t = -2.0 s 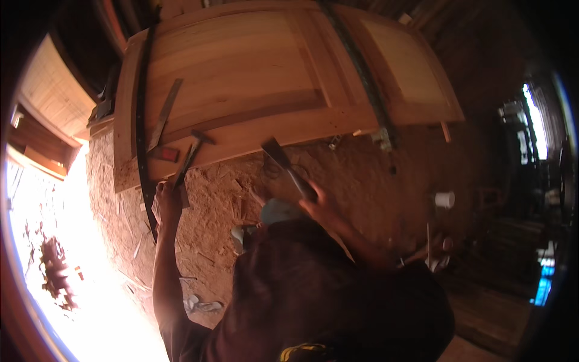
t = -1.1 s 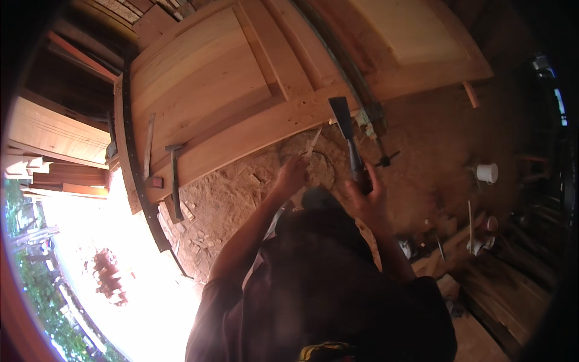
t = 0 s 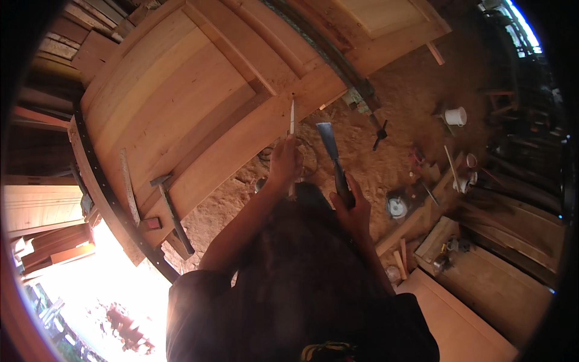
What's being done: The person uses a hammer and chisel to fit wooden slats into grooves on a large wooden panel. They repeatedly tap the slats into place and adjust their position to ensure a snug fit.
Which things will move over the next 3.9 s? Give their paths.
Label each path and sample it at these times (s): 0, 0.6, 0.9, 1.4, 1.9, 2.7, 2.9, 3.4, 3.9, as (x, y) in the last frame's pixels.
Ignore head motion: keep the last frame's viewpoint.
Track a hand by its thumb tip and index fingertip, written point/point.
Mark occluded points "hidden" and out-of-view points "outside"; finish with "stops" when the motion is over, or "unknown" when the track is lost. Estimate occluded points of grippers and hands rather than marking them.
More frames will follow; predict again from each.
wide chisel with dark handle: (337, 165) (315, 141) (335, 149) (311, 155) (311, 157) (305, 129) (310, 151) (310, 146) (309, 152)
thin wooden slat: (292, 131) (299, 133) (297, 131) (298, 130) (298, 130) (297, 136) (299, 142) (298, 136) (295, 135)
right hand: (334, 194)/(348, 173) (319, 165)/(323, 147) (340, 175)/(331, 159) (318, 182)/(321, 162) (314, 171)/(315, 150) (310, 153)/(310, 135) (315, 171)/(316, 153) (313, 166)/(313, 149) (315, 184)/(316, 167)

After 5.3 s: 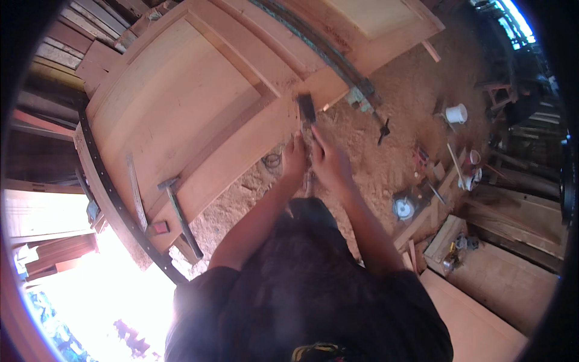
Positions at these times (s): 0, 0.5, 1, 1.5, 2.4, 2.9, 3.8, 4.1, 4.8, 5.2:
wide chisel with dark handle: (313, 128) (312, 128) (311, 140) (335, 93) (313, 143) (312, 144) (312, 140) (313, 133) (258, 95) (237, 86)
thin wooden slat: (303, 141) (305, 142) (300, 141) (306, 147) (299, 143) (304, 146) (304, 146) (302, 143) (224, 152) (231, 150)
left hand: (299, 132)/(309, 144) (301, 134)/(307, 145) (301, 136)/(301, 144) (303, 166)/(296, 170) (298, 142)/(305, 155) (304, 145)/(308, 154) (301, 144)/(308, 155) (302, 143)/(309, 158) (229, 178)/(223, 178) (233, 173)/(226, 173)
right hand: (315, 148)/(314, 130) (315, 150)/(316, 130) (311, 154)/(311, 134) (315, 127)/(323, 120) (315, 166)/(318, 149) (313, 155)/(314, 139) (315, 155)/(319, 135) (314, 153)/(320, 136) (272, 112)/(276, 98) (229, 112)/(223, 115)

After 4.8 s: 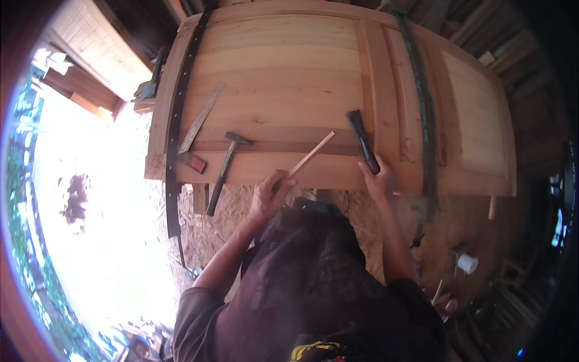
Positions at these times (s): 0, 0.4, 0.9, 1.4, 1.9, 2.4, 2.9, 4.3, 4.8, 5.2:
wide chisel with dark handle: (364, 142) (365, 130) (361, 127) (341, 131) (290, 124) (308, 121) (301, 125) stops
hammer with green handle: (223, 172) (223, 172) (223, 172) (223, 172) (223, 172) (223, 172) (230, 175) (386, 144) (386, 145) (401, 109)
thin wooden slat: (305, 160) (313, 165) (318, 152) (294, 126) (284, 121) (209, 160) (157, 192) (358, 3) (362, 8) (365, 9)
left hand: (291, 182)/(286, 177) (298, 181)/(292, 177) (299, 170)/(298, 176) (286, 143)/(288, 152) (282, 137)/(286, 149) (205, 153)/(206, 141) (160, 186)/(163, 179) outside outside outside
right hand: (360, 162)/(370, 154) (339, 139)/(331, 135) (361, 134)/(360, 123) (338, 160)/(348, 135) (296, 139)/(301, 119) (313, 131)/(315, 116) (223, 173)/(230, 169) (378, 149)/(375, 148) (379, 151)/(376, 149) (393, 121)/(392, 117)

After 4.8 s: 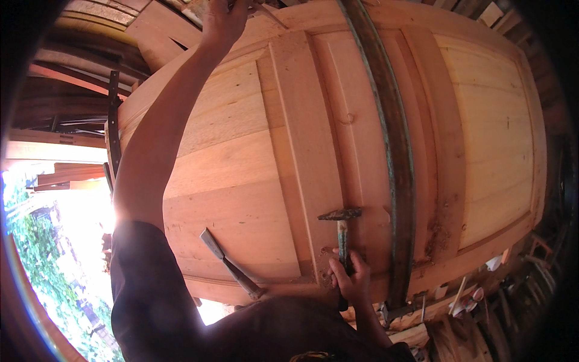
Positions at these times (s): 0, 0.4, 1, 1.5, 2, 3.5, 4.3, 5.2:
hammer with green handle: (343, 252) (353, 224) outside hidden hidden (439, 126) (436, 133) (407, 37)
thin wooden slat: (267, 13) (277, 10) outside outside outside (284, 19) (287, 25) outside
left hand: outside outside outside outside outside (290, 28)/(291, 16) (298, 25)/(296, 10) (299, 3)/outside
right hand: (334, 261)/(334, 252) (341, 242)/(345, 226) (390, 47)/(403, 58) unknown

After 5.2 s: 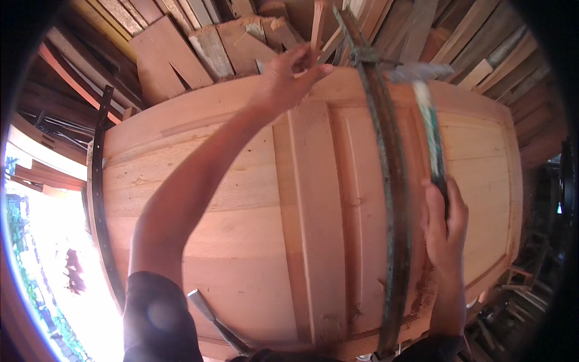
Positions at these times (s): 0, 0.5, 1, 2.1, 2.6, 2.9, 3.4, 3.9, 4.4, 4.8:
wide chisel with dark handle: (218, 325) (218, 325) (218, 325) (218, 325) (218, 325) (218, 325) (218, 325) (218, 325) (215, 321) (202, 303)
hammer with green handle: (432, 140) outside (386, 30) (384, 36) (393, 61) (432, 171) (460, 239) (464, 236) (434, 214) (427, 210)
thin wooden slat: (315, 41) (314, 41) (313, 45) (313, 44) (313, 46) (305, 54) stops
left hand: (324, 72)/(317, 62) (324, 55)/(319, 59) (322, 58)/(318, 61) (322, 58)/(316, 63) (321, 57)/(318, 60) (308, 66)/(310, 57) (303, 89)/(303, 77) (306, 86)/(302, 70) (230, 340)/(245, 327) (220, 312)/(227, 307)
right hand: (433, 188)/(425, 187) (426, 48)/(438, 81) (436, 60)/(437, 61) (409, 72)/(423, 94) (419, 96)/(426, 104) (421, 197)/(423, 206) (408, 274)/(417, 266) (421, 255)/(422, 254) (405, 225)/(406, 230) (404, 230)/(402, 233)

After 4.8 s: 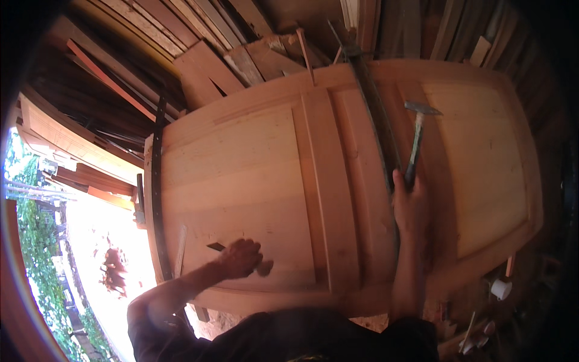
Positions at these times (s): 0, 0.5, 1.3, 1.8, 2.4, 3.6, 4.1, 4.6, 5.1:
wide chisel with dark handle: (237, 255) (345, 135) (346, 96) (343, 97) (285, 155) (292, 149) (335, 132) (330, 126) (320, 101)
hammer with green handle: (414, 156) (421, 190) (406, 171) (387, 144) (364, 201) (310, 212) stops
thin wooden slat: (307, 58) (307, 58) (307, 58) (307, 58) (307, 58) (254, 209) stops
left hand: (251, 266)/(258, 260) (351, 156)/(370, 142) (364, 106)/(375, 92) (359, 115)/(375, 98) (279, 135)/(287, 116) (273, 245)/(270, 241) stops
right hand: (398, 174)/(401, 182) (402, 200)/(394, 206) (448, 187)/(427, 184) (382, 162)/(376, 182) (351, 218)/(348, 233) (287, 183)/(296, 153) (338, 145)/(347, 132) (330, 137)/(336, 121) (323, 117)/(327, 102)

